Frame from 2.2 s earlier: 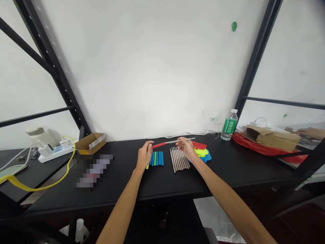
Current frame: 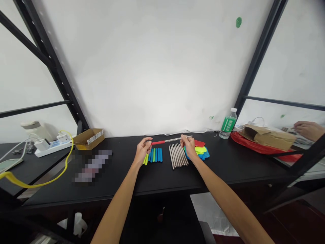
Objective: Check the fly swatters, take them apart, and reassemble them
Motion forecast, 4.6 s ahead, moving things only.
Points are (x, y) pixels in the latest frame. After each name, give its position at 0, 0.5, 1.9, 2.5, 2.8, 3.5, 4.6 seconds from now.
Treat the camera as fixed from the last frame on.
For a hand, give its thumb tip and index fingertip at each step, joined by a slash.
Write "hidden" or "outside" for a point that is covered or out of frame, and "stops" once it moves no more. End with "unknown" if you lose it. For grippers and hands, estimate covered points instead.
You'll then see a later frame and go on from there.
right hand: (181, 135)/(181, 143) (179, 136)/(178, 146) (171, 144)/(170, 143) (171, 143)/(171, 147) stops

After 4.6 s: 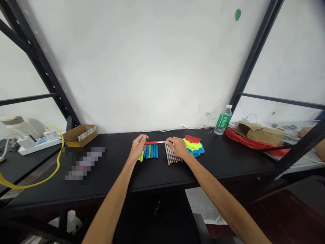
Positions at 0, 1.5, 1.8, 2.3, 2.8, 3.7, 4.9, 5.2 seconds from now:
metal swatter rod with red handle: (157, 142) (144, 139) (145, 139) (145, 139) (145, 139) (147, 139) stops
red swatter head: (192, 139) (179, 130) (181, 124) (175, 134) (163, 147) (179, 132) (175, 132) (175, 131)
left hand: (146, 136)/(148, 139) (134, 139)/(135, 139) (134, 139)/(135, 139) (134, 138)/(135, 139) (134, 139)/(136, 140) (137, 139)/(139, 140) stops
right hand: (165, 141)/(165, 143) (189, 127)/(186, 133) (183, 130)/(184, 130) (184, 128)/(183, 134) (166, 141)/(164, 140) (182, 130)/(182, 131) (179, 135)/(182, 128) (179, 135)/(181, 128)

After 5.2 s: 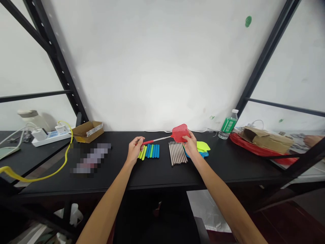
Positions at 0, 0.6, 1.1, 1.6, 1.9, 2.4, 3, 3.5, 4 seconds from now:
left hand: (143, 139)/(144, 140) (145, 139)/(144, 139) (146, 141)/(143, 138) (139, 137)/(140, 139) (133, 137)/(139, 146) (137, 137)/(139, 146) (140, 138)/(140, 139) (138, 136)/(140, 143) (140, 137)/(142, 145)
right hand: (183, 137)/(186, 130) (184, 136)/(186, 130) (184, 136)/(185, 132) (180, 136)/(180, 133) (181, 135)/(181, 132) (182, 135)/(182, 132) (183, 135)/(183, 133) (186, 134)/(187, 133) (186, 134)/(186, 134)

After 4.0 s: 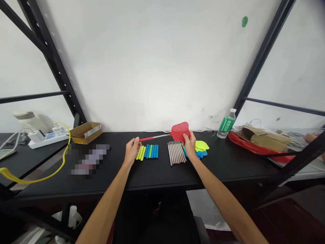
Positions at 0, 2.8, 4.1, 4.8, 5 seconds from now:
metal swatter rod with red handle: (153, 137) (141, 141) stops
red swatter head: (180, 131) (161, 136) stops
left hand: (139, 138)/(140, 145) (133, 145)/(134, 143) (143, 149)/(143, 147) (146, 149)/(146, 148) (146, 149)/(146, 147)
right hand: (184, 134)/(184, 134) (178, 137)/(176, 134) (168, 150)/(172, 153) stops

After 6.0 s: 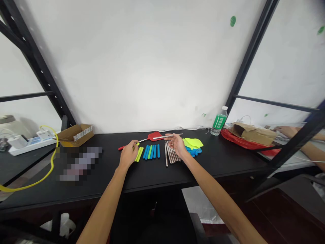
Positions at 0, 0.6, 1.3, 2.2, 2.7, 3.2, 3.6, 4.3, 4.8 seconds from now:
yellow swatter handle: (137, 144) (140, 148) (141, 148) (140, 150) (140, 147) (139, 148) stops
metal swatter rod: (168, 136) (162, 140) (159, 142) (160, 141) (159, 139) (159, 139) (156, 143) stops
left hand: (136, 146)/(139, 143) (145, 147)/(146, 146) (146, 148)/(146, 145) (146, 147)/(147, 146) (144, 146)/(145, 145) (144, 147)/(144, 146) stops
right hand: (173, 134)/(166, 135) (166, 138)/(166, 138) (165, 139)/(163, 140) (165, 138)/(163, 138) (171, 135)/(169, 134) (170, 135)/(168, 135) (166, 138)/(165, 140) (165, 139)/(164, 142) (163, 140)/(163, 144)

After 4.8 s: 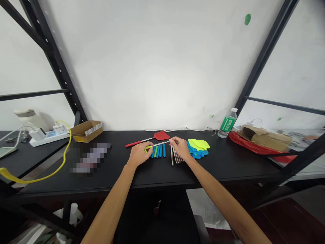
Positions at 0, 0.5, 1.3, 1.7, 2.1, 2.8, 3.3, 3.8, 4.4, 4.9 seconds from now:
metal swatter rod: (162, 143) (163, 143) (160, 143) (160, 142) (156, 140) stops
yellow swatter head: (200, 144) (200, 144) (195, 141) (198, 135) (178, 135) (172, 137) (170, 139) (170, 139) (175, 131) hidden
right hand: (170, 140)/(170, 143) (170, 140)/(170, 145) (195, 141)/(197, 139) (206, 134)/(205, 132) (186, 133)/(188, 127) (179, 138)/(178, 134) (175, 140)/(175, 136) (176, 139)/(176, 142) (177, 137)/(178, 132) unknown

